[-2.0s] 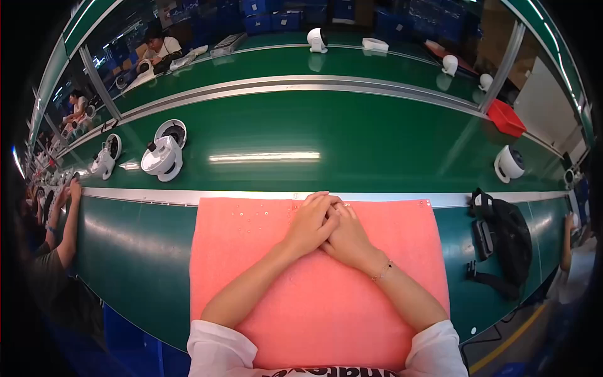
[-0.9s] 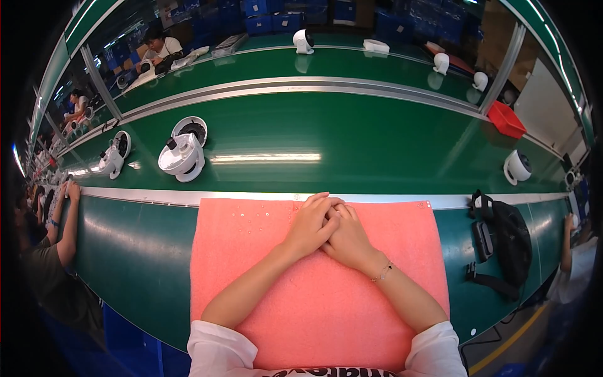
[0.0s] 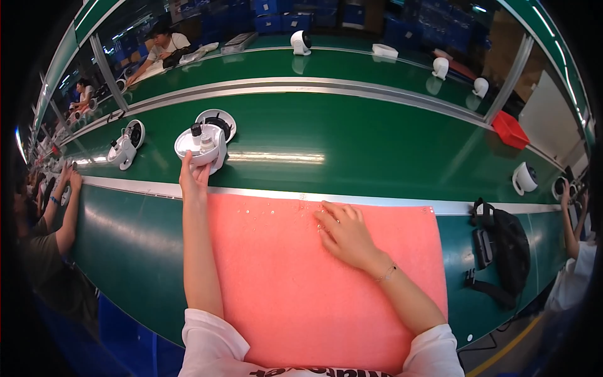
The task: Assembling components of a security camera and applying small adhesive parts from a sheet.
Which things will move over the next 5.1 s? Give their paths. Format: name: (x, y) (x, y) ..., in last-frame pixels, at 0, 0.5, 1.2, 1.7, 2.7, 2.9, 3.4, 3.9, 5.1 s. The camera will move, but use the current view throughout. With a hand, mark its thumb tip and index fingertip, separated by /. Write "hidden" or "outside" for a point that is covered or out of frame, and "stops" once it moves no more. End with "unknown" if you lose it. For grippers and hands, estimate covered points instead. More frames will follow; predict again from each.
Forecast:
white dome security camera with black face: (204, 141) (229, 150) (262, 186) (282, 303) (230, 293) (226, 293) (236, 291) (213, 285) (212, 288)
left hand: (189, 151)/(191, 152) (198, 135)/(224, 149) (218, 144)/(244, 151) (299, 279)/(297, 286) (216, 323)/(188, 305) (207, 321)/(187, 303) (235, 350)/(226, 302) (182, 300)/(184, 293) (191, 301)/(167, 297)
right hand: (324, 231)/(319, 214) (343, 211)/(344, 168) (352, 219)/(367, 207) (291, 322)/(287, 268) (232, 277)/(252, 258) (228, 275)/(250, 260) (227, 290)/(244, 258) (213, 272)/(235, 253) (212, 325)/(172, 295)

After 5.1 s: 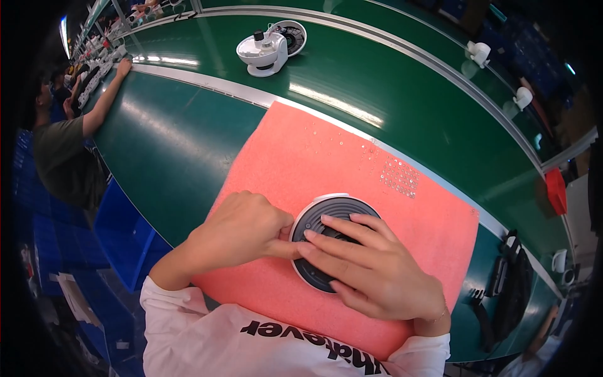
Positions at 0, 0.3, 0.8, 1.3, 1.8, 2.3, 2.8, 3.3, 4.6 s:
white dome security camera with black face: (335, 243) (329, 237) (331, 212) (515, 225) hidden (517, 164) (513, 191) stops
white dome security camera with black face: (269, 49) (269, 49) (269, 49) (269, 49) (269, 49) (269, 49) (387, 82) (478, 183) (388, 269)
left hand: (310, 253)/(272, 240) (305, 245)/(267, 232) (317, 256)/(319, 172) (363, 195)/(370, 133) (408, 100)/(414, 105) (418, 98)/(394, 114) (328, 76)/(326, 76) (319, 96)/(323, 108) (368, 299)/(350, 257)
right hand: (335, 284)/(309, 251) (325, 282)/(310, 226) (322, 247)/(359, 177) (401, 212)/(440, 144) (442, 164)/(475, 138) (428, 164)/(435, 149) (423, 175)/(423, 160) (411, 205)/(400, 180) (401, 278)/(408, 252)

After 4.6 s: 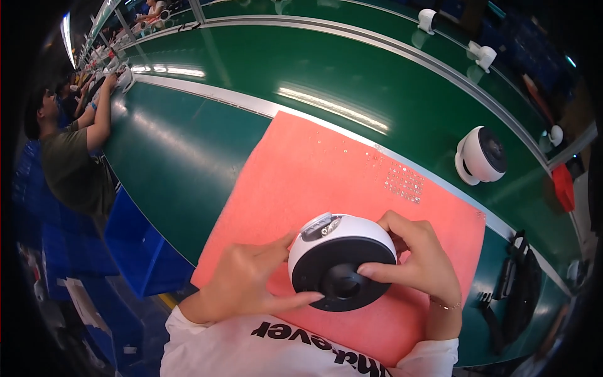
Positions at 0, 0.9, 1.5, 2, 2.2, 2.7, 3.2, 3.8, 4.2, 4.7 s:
white dome security camera with black face: (342, 261) (328, 249) (321, 244) (317, 240) (319, 240) (336, 213) (422, 154) (484, 148) (497, 165) (524, 194)
left hand: (323, 296)/(303, 248) (305, 272)/(267, 262) (302, 271)/(261, 260) (291, 269)/(260, 256) (287, 264)/(256, 251) (319, 259)/(313, 170) (311, 133)/(334, 115) (404, 122)/(406, 136) (384, 202)/(389, 199) (376, 215)/(381, 208)
right hand: (358, 273)/(371, 243) (339, 225)/(358, 214) (325, 270)/(309, 218) (328, 277)/(314, 223) (335, 230)/(351, 181) (333, 243)/(364, 176) (359, 199)/(419, 133) (456, 144)/(440, 137) (485, 165)/(476, 173) (385, 194)/(382, 187)

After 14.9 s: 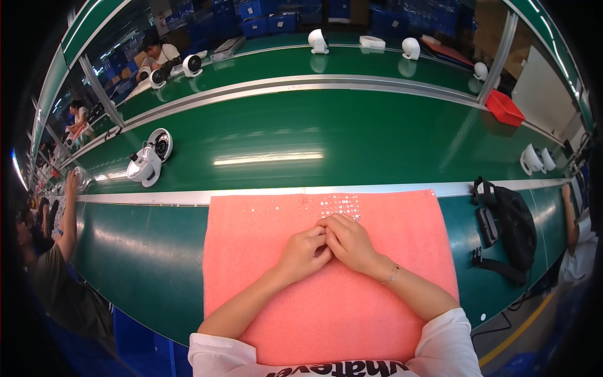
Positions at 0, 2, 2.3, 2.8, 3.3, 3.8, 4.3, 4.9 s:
white dome security camera with black face: (149, 159) (149, 159) (149, 159) (149, 159) (149, 159) (149, 159) (193, 136) (173, 140)
left hand: (331, 249)/(330, 242) (327, 250)/(327, 243) (327, 250)/(327, 242) (325, 250)/(326, 243) (323, 252)/(325, 243) (219, 162)/(217, 162) (188, 155)/(193, 161) (206, 141)/(230, 148)
right hand: (328, 232)/(322, 227) (324, 233)/(319, 228) (324, 233)/(318, 228) (323, 232)/(317, 227) (321, 234)/(315, 228) (311, 240)/(306, 225) (317, 241)/(310, 222) (359, 206)/(343, 193)

